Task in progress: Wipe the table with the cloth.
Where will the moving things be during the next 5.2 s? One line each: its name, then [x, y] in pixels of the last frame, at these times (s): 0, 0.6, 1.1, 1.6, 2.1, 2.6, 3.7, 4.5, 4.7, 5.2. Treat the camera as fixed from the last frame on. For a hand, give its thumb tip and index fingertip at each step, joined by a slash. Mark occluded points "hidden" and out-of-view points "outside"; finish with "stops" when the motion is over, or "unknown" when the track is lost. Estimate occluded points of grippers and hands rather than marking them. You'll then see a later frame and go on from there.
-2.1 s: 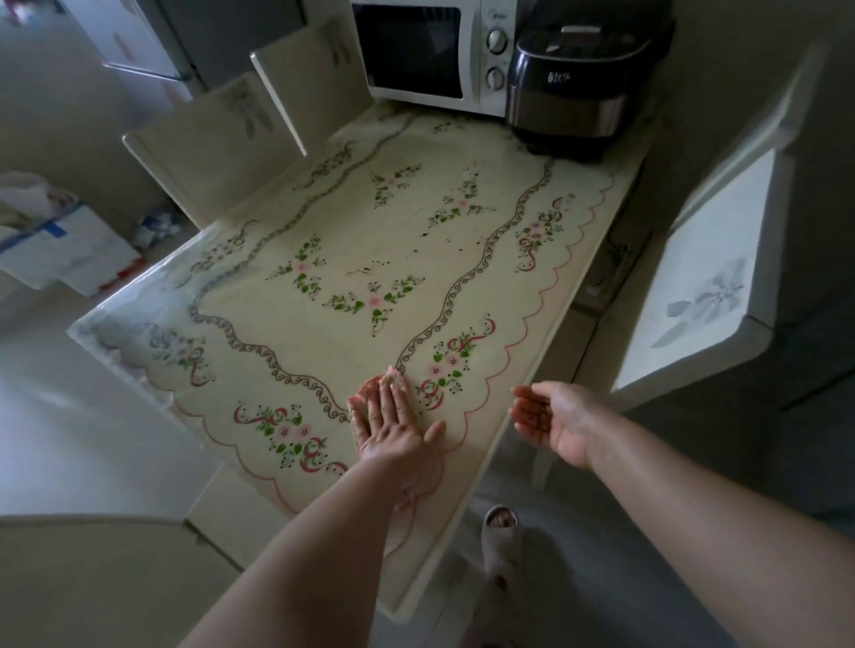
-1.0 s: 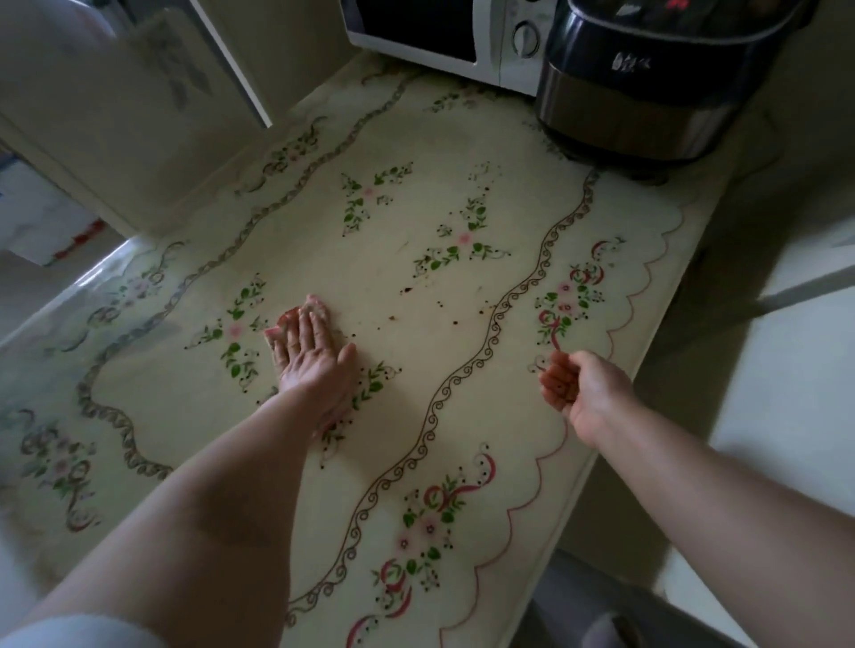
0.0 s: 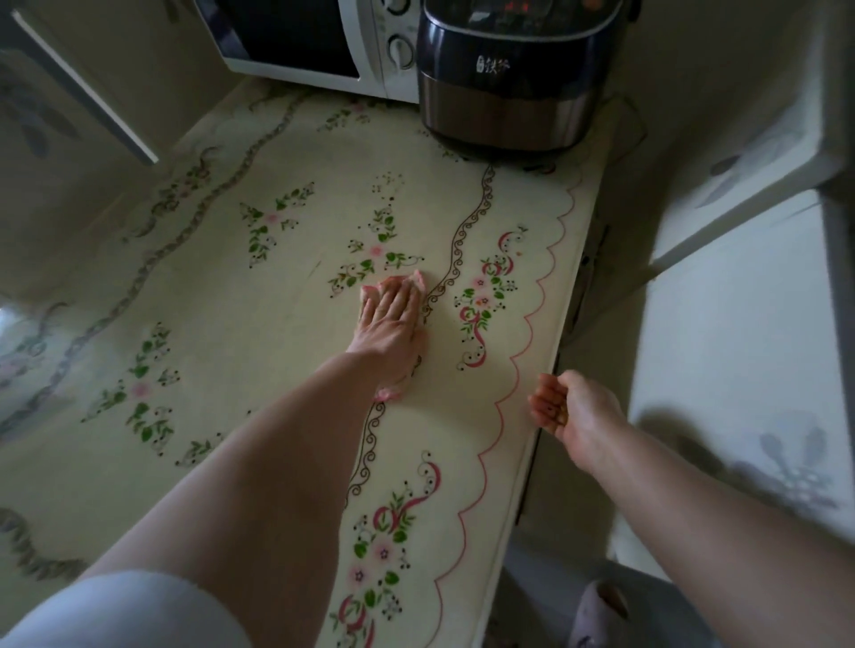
pink and beige cloth: [397, 327] [450, 381] [415, 377] [456, 420] [492, 519] [388, 528] [305, 359] [422, 277] [460, 289] [438, 330]
left hand: [421, 323]/[414, 277] [471, 380]/[490, 348] [418, 341]/[430, 305] [472, 397]/[454, 396] [509, 450]/[518, 432] [404, 519]/[395, 447] [326, 327]/[278, 300] [451, 263]/[414, 228] [484, 282]/[455, 240] [463, 326]/[428, 281]
right hand: [558, 380]/[538, 380] [567, 406]/[544, 410] [563, 426]/[540, 428] [555, 470]/[526, 460] [565, 495]/[550, 499] [536, 445]/[513, 455] [444, 288]/[425, 294] [529, 236]/[513, 237] [548, 240]/[532, 239] [540, 261]/[523, 264]

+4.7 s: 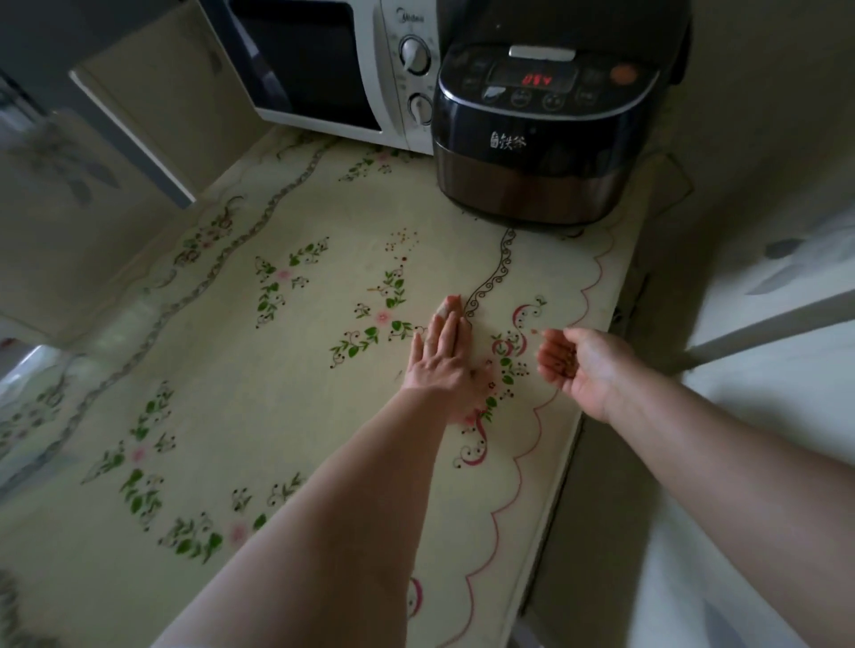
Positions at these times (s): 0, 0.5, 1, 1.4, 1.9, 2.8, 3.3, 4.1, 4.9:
pink and beige cloth: [465, 370] [436, 420] [353, 354] [354, 307] [398, 264] [514, 318] [508, 428] outside outside
left hand: [491, 366]/[464, 315] [463, 417]/[429, 363] [383, 332]/[334, 306] [382, 278]/[339, 251] [423, 241]/[399, 211] [534, 309]/[542, 264] [529, 397]/[552, 397] outside outside
right hand: [562, 334]/[542, 335] [553, 354]/[532, 359] [484, 347]/[466, 351] [485, 318]/[464, 323] [500, 284]/[479, 285] [618, 353]/[596, 352] [608, 384]/[583, 384] [528, 640]/outside outside

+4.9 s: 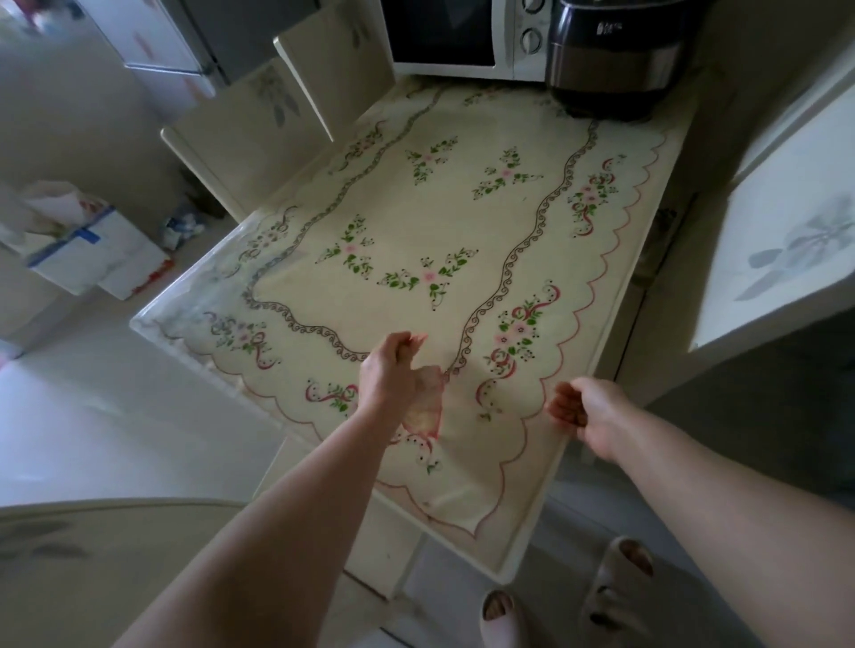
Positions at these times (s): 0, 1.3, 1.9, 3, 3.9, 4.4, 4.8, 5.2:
pink and beige cloth: [422, 398] [479, 476] [445, 493] [398, 433] [328, 285] [452, 289] [491, 351] [454, 419]
dark food crumbs: hidden hidden hidden [519, 443] [466, 322] [519, 333] [559, 357] [557, 402]
left hand: [411, 340]/[411, 334] [496, 408]/[489, 394] [455, 495]/[432, 472] [414, 460]/[379, 411] [355, 296]/[325, 273] [469, 304]/[459, 271] [505, 385]/[496, 337] [471, 456]/[454, 399]
right hand: [574, 387]/[554, 391] [599, 467]/[568, 471] [565, 514]/[545, 532] [514, 415]/[495, 427] [472, 301]/[452, 303] [528, 307]/[506, 307] [568, 328]/[547, 332] [564, 379]/[542, 388]

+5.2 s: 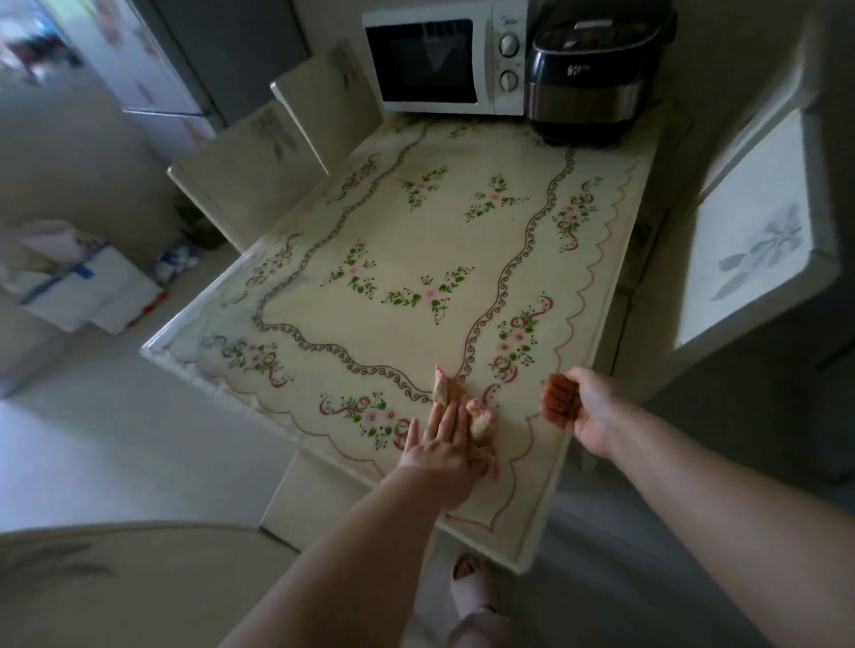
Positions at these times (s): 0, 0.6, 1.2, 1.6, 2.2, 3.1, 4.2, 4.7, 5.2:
pink and beige cloth: [465, 421] [447, 438] [447, 438] [447, 438] hidden hidden hidden hidden hidden
dark food crumbs: [561, 395] [564, 467] [432, 478] [49, 593] outside outside outside outside hidden
left hand: [484, 454]/[463, 403] [400, 438]/[403, 421] [258, 448]/[269, 439] outside outside outside outside outside outside
right hand: [566, 374]/[547, 382] [556, 432]/[541, 449] [427, 438]/[395, 469] [48, 556]/outside outside outside outside outside outside

